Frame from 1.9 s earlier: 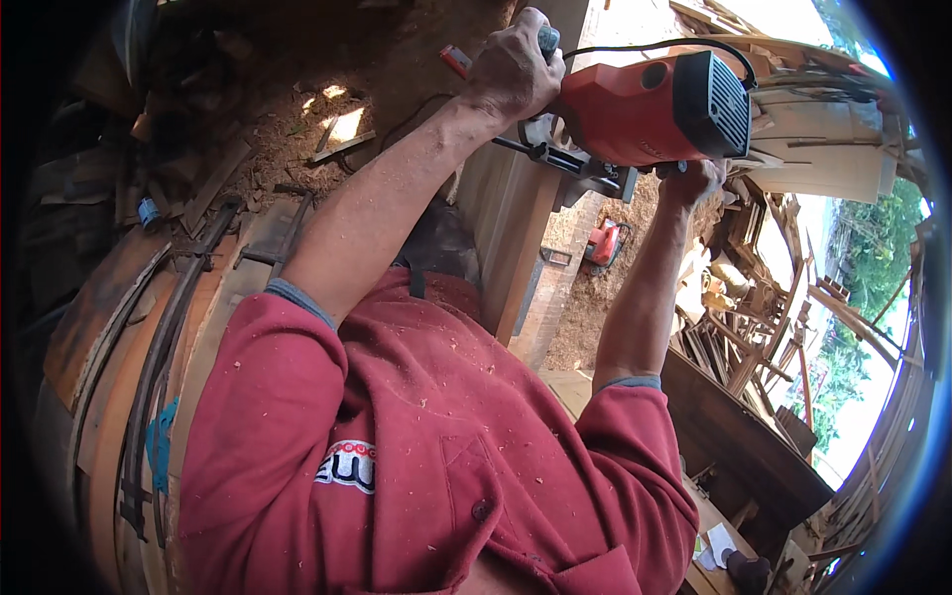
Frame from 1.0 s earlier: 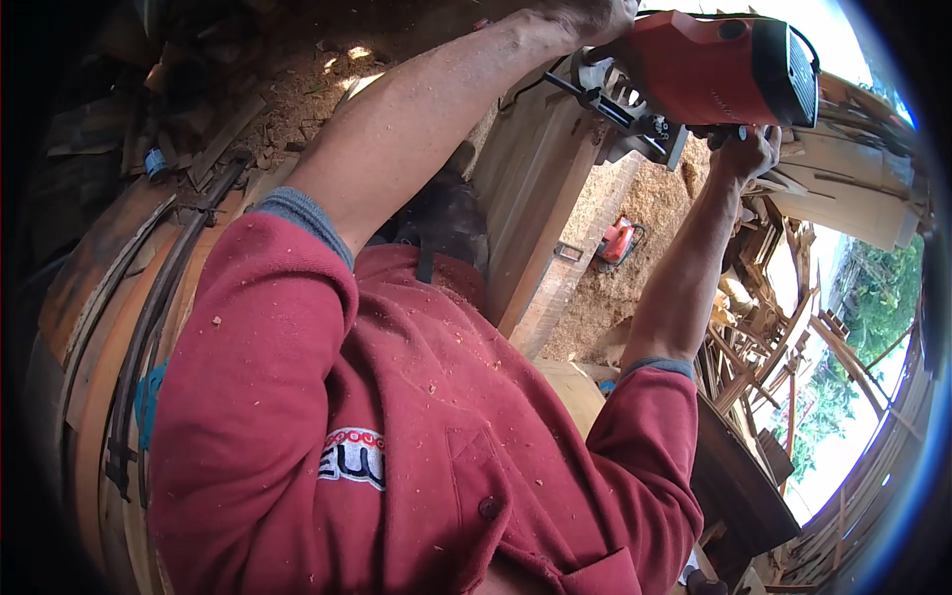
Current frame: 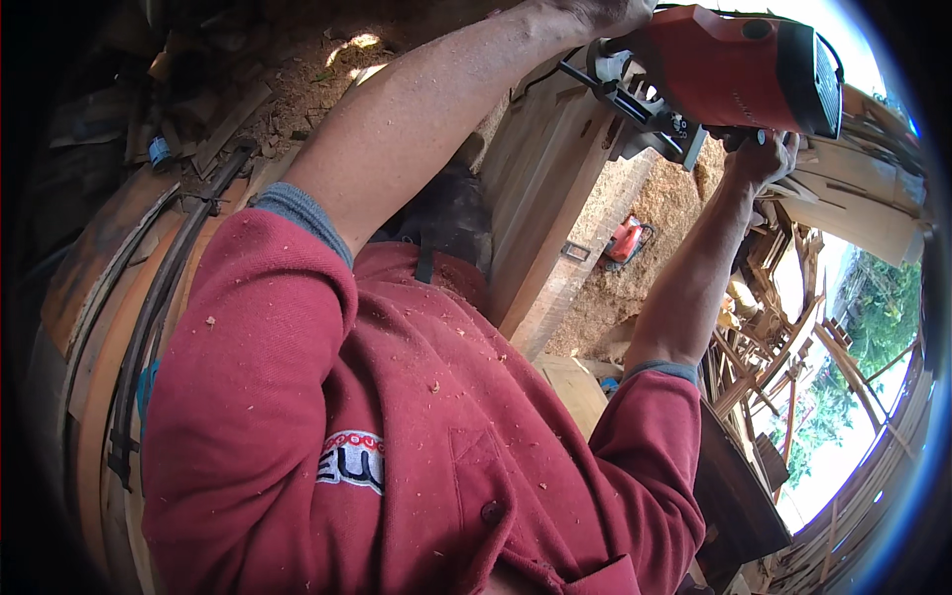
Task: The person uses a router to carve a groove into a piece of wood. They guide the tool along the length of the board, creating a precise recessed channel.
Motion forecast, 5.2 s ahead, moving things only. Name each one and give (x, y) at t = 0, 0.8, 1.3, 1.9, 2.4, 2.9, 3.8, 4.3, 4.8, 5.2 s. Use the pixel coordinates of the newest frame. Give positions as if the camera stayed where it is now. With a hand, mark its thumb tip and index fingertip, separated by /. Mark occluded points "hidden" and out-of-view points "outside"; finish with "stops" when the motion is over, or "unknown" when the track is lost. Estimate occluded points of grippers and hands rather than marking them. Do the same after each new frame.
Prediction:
red and black plunge router: (717, 74) (692, 79) (692, 79) (687, 121) (692, 134) (696, 147) (665, 138) (668, 121) (683, 119) (682, 110)
left hand: outside outside outside (625, 23)/(611, 4) (613, 43)/(602, 27) (616, 56)/(606, 34) (597, 65)/(579, 36) (600, 43)/(587, 22) (619, 30)/(607, 14) (616, 31)/(603, 12)
right hand: (772, 111)/(772, 106) (739, 115)/(748, 105) (747, 112)/(748, 105) (744, 148)/(750, 142) (729, 164)/(747, 159) (736, 173)/(747, 162) (710, 174)/(721, 164) (713, 152)/(725, 143) (720, 145)/(734, 137) (720, 147)/(733, 139)

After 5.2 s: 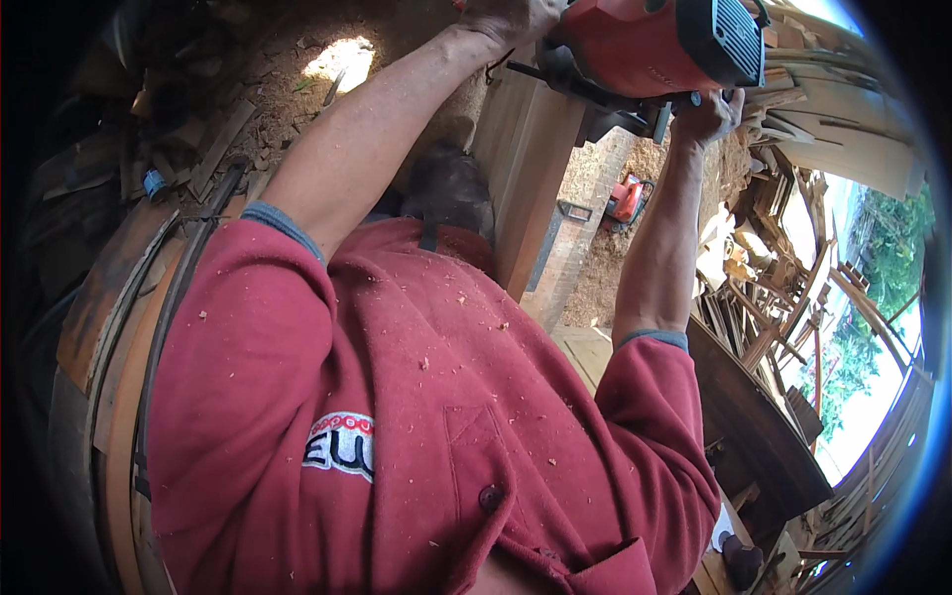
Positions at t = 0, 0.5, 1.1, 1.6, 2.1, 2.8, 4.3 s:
red and black plunge router: (649, 48) (663, 54) (657, 55) (644, 63) (647, 58) (637, 50) outside
right hand: (698, 83)/(708, 72) (695, 76)/(709, 66) (698, 71)/(713, 63) (697, 69)/(708, 67) (697, 71)/(707, 63) (700, 59)/(713, 54) (718, 22)/(723, 21)

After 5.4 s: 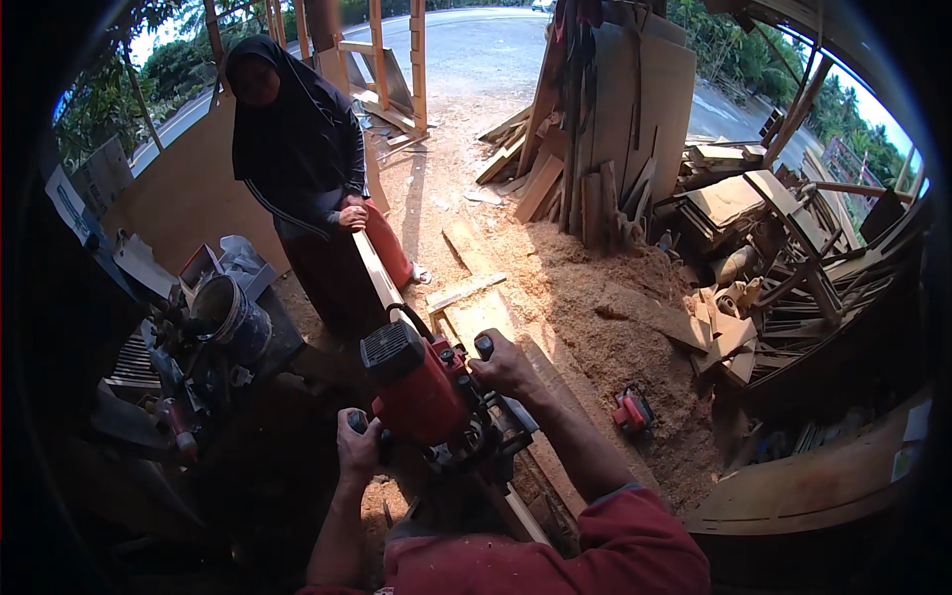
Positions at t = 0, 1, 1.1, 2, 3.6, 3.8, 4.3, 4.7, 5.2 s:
red and black plunge router: (427, 399) (431, 406) (424, 403) (420, 374) (394, 482) (391, 481) (380, 523) (438, 551) (558, 505)
left hand: (380, 419)/(363, 418) (348, 433)/(378, 412) (344, 424)/(375, 415) (453, 387)/(465, 382) (460, 379)/(486, 383) (453, 399)/(477, 411) (450, 510)/(429, 514) (518, 546)/(535, 543) (622, 475)/(631, 475)
right hand: (471, 362)/(481, 341) (483, 372)/(489, 349) (480, 371)/(485, 349) (485, 380)/(499, 362) (362, 515)/(386, 537) (357, 515)/(378, 539) (335, 551)/(340, 576) (393, 559)/(392, 579) (501, 531)/(500, 554)

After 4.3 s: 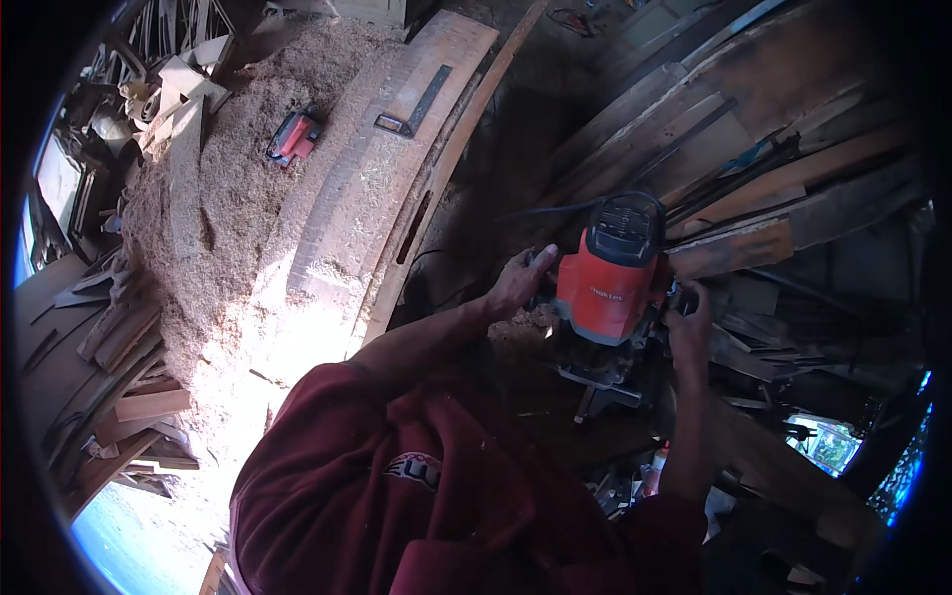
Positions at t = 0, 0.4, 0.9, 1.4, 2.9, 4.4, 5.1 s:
red and black plunge router: (610, 295) (619, 228) (501, 134) (463, 112) (450, 127) (443, 144) (447, 136)
left hand: (550, 244)/(558, 260) (583, 153)/(557, 139) (433, 75)/(420, 69) (392, 67)/(387, 64) (430, 269)/(392, 251) (349, 61)/(350, 69) (304, 174)/(308, 174)
right hand: (666, 307)/(682, 287) (646, 260)/(656, 247) (566, 181)/(587, 167) (537, 156)/(564, 136) (522, 134)/(550, 133) (519, 140)/(547, 142) (522, 143)/(547, 143)

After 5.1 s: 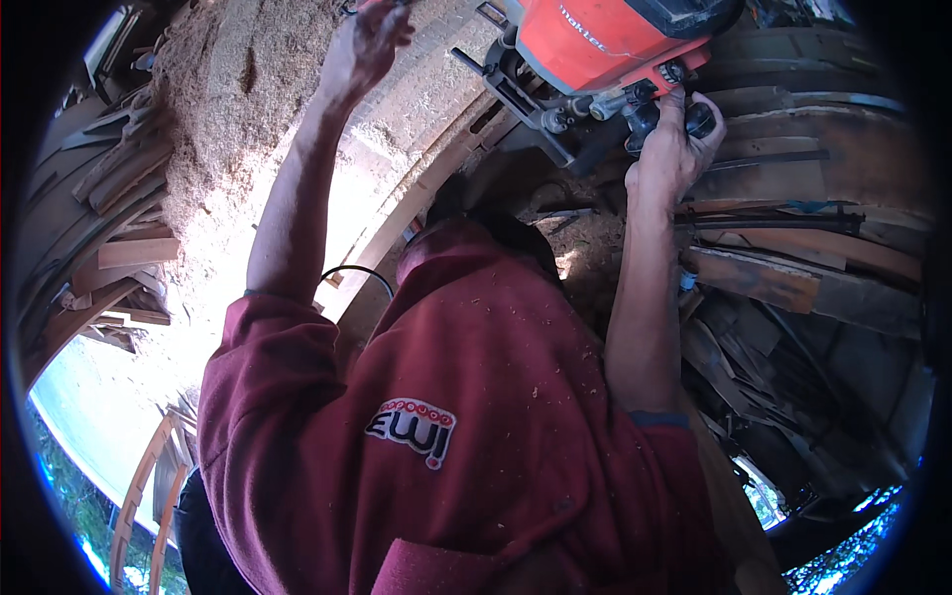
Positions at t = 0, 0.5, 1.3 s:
left hand: (416, 14)/(413, 21) (469, 177)/(438, 164) (462, 178)/(434, 169)

